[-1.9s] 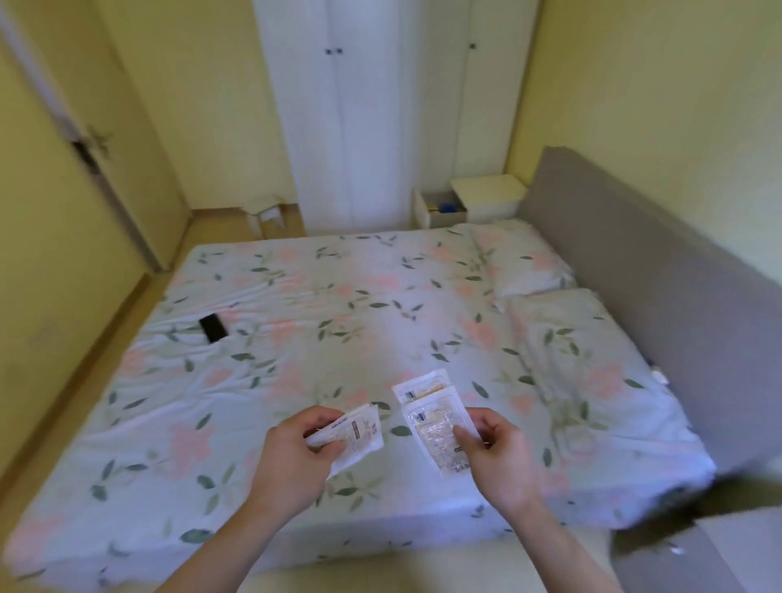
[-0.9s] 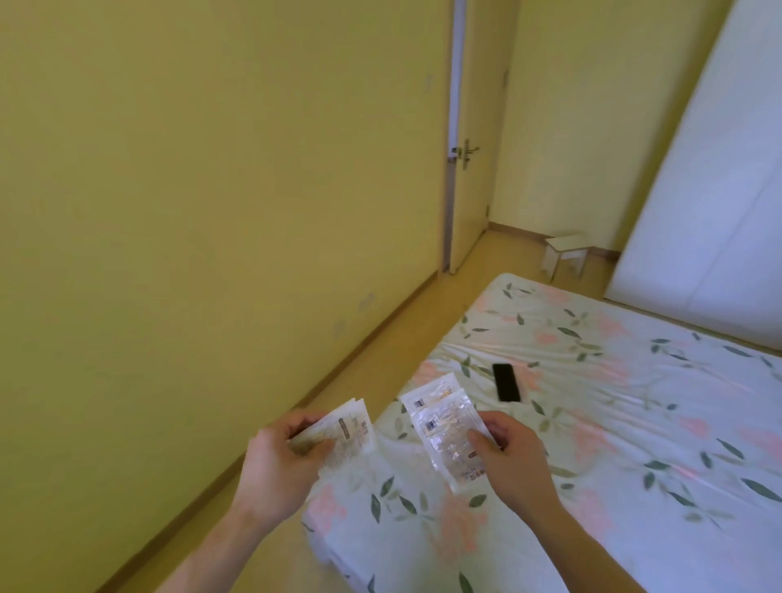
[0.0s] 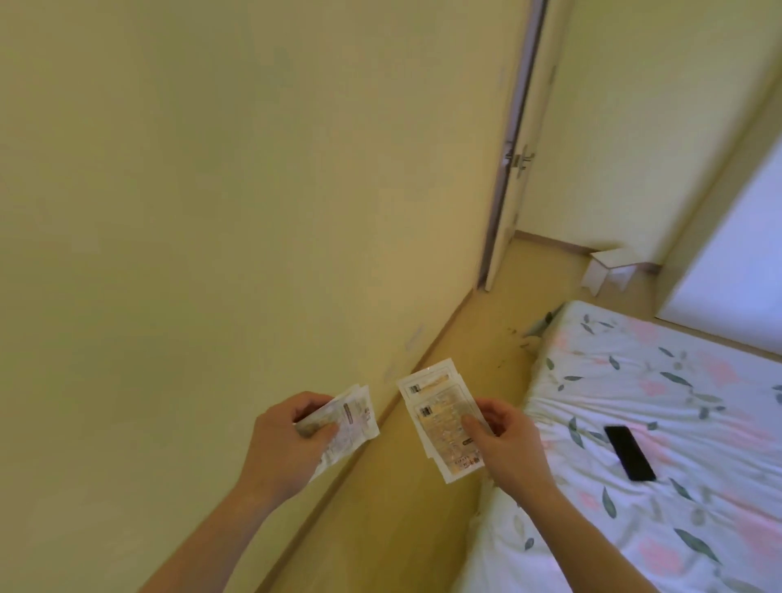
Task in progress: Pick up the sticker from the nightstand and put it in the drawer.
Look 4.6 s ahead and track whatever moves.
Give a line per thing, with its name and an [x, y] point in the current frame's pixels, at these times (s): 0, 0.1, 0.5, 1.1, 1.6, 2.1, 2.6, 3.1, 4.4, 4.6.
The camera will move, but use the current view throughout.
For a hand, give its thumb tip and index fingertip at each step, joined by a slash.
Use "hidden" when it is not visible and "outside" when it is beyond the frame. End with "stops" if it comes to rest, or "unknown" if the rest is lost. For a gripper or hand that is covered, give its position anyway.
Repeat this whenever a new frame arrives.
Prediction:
bunch of white sticker packets: [343, 425] [354, 396] [426, 304] [550, 213] [570, 177] [608, 159] [642, 138] [666, 141] outside outside
bunch of beige printed sticker packets: [444, 419] [451, 400] [500, 321] [611, 239] [621, 198] [648, 183] [678, 160] [694, 156] outside outside
left hand: [333, 427]/[341, 409] [344, 395]/[351, 379] [419, 304]/[427, 289] [543, 213]/[553, 203] [569, 178]/[576, 167] [607, 159]/[614, 152] [640, 137]/[648, 131] [666, 140]/[671, 137] outside outside
right hand: [466, 416]/[462, 405] [475, 398]/[470, 388] [519, 325]/[516, 317] [629, 243]/[626, 236] [635, 201]/[635, 196] [660, 185]/[659, 182] [689, 161]/[689, 159] [703, 156]/[704, 154] outside outside

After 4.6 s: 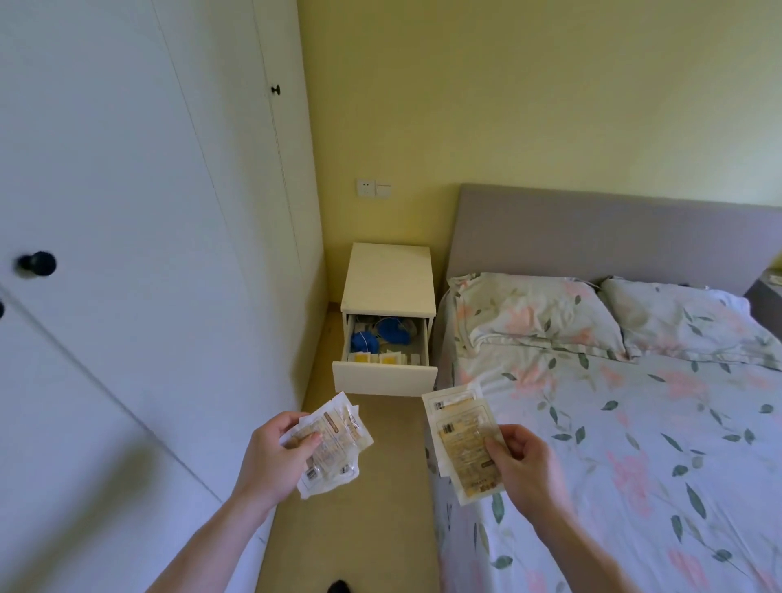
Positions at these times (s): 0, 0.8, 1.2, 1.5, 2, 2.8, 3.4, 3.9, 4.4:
bunch of white sticker packets: [330, 444] [357, 304] [361, 300] [363, 318] [364, 336] [366, 348] [368, 341] [366, 354] [364, 346]
bunch of beige printed sticker packets: [466, 443] [428, 315] [420, 308] [405, 318] [394, 347] stops
left hand: [320, 433]/[320, 423] [350, 295]/[350, 298] [355, 292]/[355, 296] [357, 313]/[357, 316] [359, 332]/[358, 334] [363, 349]/[361, 339] [362, 339]/[361, 338] [360, 352]/[358, 354] [369, 351]/[369, 350]
right hand: [492, 438]/[484, 438] [441, 316]/[439, 317] [430, 312]/[427, 314] [416, 323]/[414, 326] [403, 352]/[403, 354] [402, 357]/[398, 358] [403, 354]/[402, 347] [397, 362]/[389, 359] [398, 362]/[390, 358]

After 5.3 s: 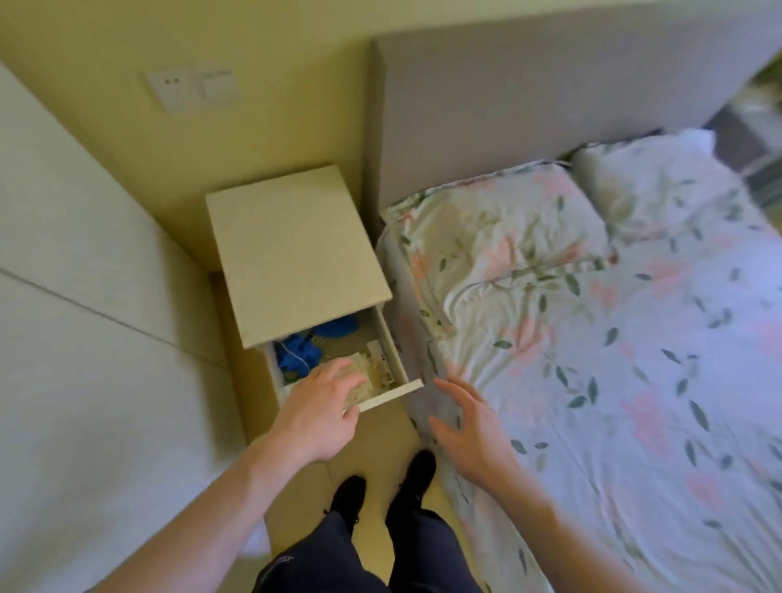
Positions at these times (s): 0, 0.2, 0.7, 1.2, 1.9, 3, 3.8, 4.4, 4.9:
left hand: [362, 401]/[370, 367] [417, 428]/[433, 388] outside unknown
right hand: [434, 416]/[434, 377] [494, 477]/[508, 428] outside unknown

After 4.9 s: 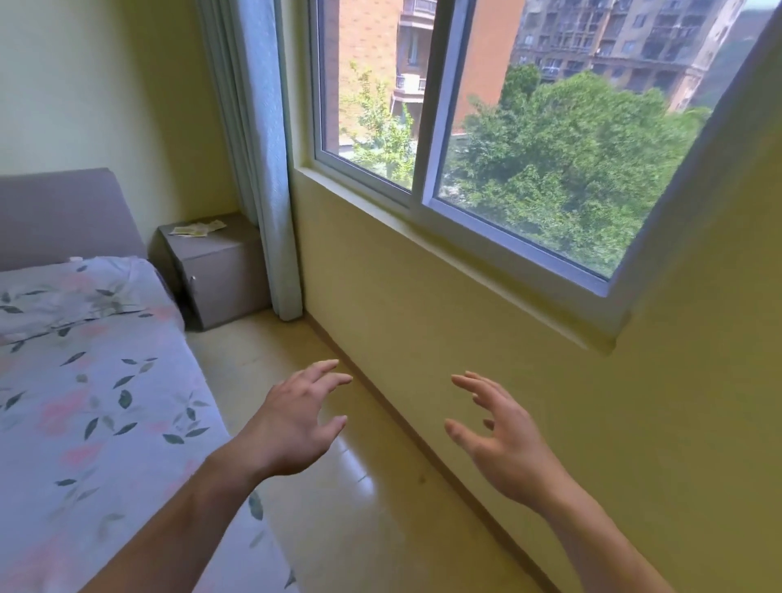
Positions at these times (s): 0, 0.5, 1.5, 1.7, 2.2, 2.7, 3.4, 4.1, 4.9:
left hand: [346, 412]/[352, 371] [319, 316]/[309, 294] [213, 192]/[209, 185] [198, 185]/[193, 178] [170, 187]/[165, 184] [177, 213]/[177, 211] [185, 238]/[182, 231] stops
right hand: [446, 422]/[451, 375] [387, 291]/[379, 268] [256, 187]/[252, 178] [243, 180]/[239, 173] [212, 179]/[211, 176] [208, 206]/[208, 204] [200, 230]/[203, 224] [210, 236]/[214, 231] [214, 225]/[211, 223]

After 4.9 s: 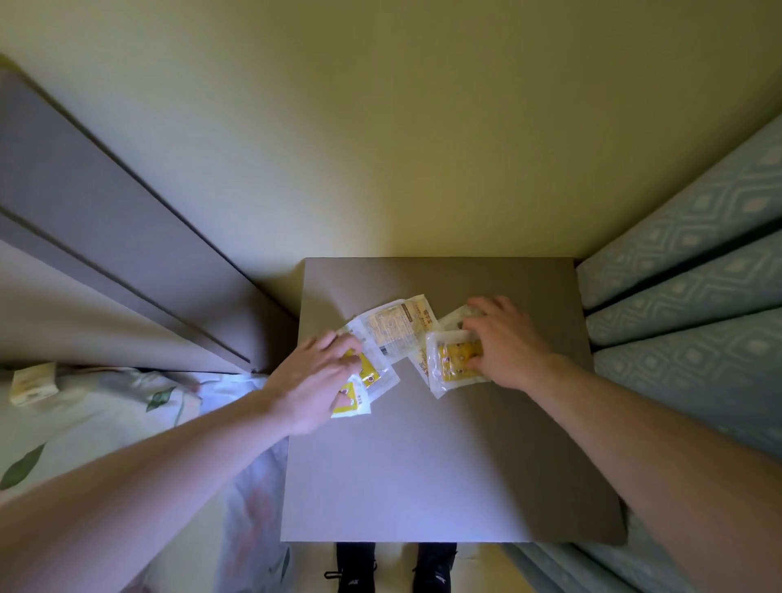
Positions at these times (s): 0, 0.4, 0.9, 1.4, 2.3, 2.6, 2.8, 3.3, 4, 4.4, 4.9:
bunch of shiny yellow sticker packets: [363, 373] [358, 376] [349, 380] [345, 381] [375, 361] [351, 456] outside hidden hidden hidden hidden
bunch of yellow and beige sticker packets: [456, 358] [449, 365] [457, 361] [470, 359] [473, 362] [490, 455] outside hidden hidden hidden hidden
left hand: [343, 412]/[348, 380] [357, 384]/[358, 352] [358, 388]/[356, 347] [352, 383]/[325, 373] [380, 362]/[357, 340] [345, 464]/[318, 434] outside/[247, 591] unknown
right hand: [465, 361]/[460, 326] [461, 372]/[455, 311] [469, 367]/[473, 345] [477, 367]/[484, 363] [472, 366]/[482, 353] [493, 475]/[503, 453] outside unknown

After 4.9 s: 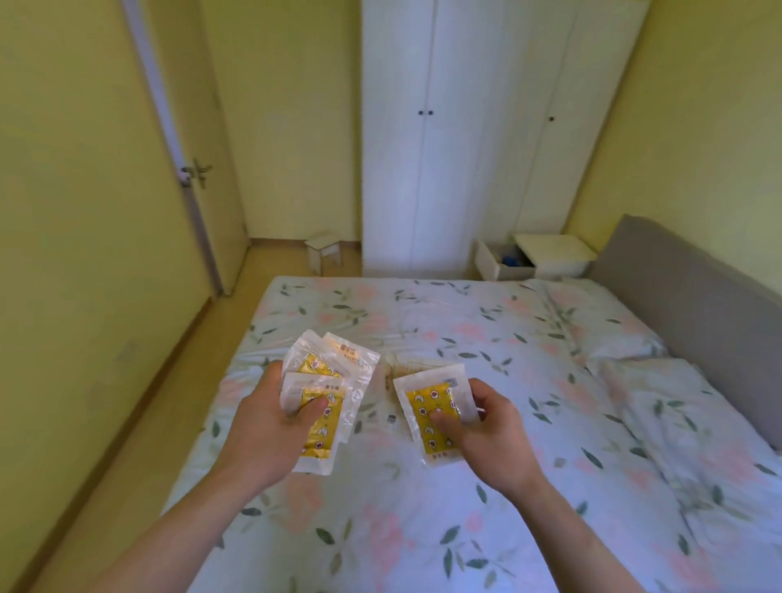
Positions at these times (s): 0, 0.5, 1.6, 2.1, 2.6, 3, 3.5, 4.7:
bunch of shiny yellow sticker packets: [325, 397] [138, 303] [101, 201] [197, 171] [224, 157] [245, 151] [280, 146] [376, 160]
bunch of yellow and beige sticker packets: [434, 411] [245, 315] [157, 238] [234, 213] [250, 182] [263, 171] [296, 168] [371, 172]
left hand: [325, 397]/[313, 376] [137, 305]/[128, 287] [103, 200]/[102, 190] [197, 172]/[197, 164] [224, 157]/[224, 151] [246, 150]/[248, 146] [281, 145]/[283, 143] [378, 157]/[382, 159]
right hand: [437, 416]/[443, 401] [248, 318]/[254, 307] [157, 239]/[164, 231] [234, 214]/[240, 208] [249, 183]/[254, 179] [264, 171]/[267, 166] [295, 168]/[301, 167] [372, 173]/[373, 170]

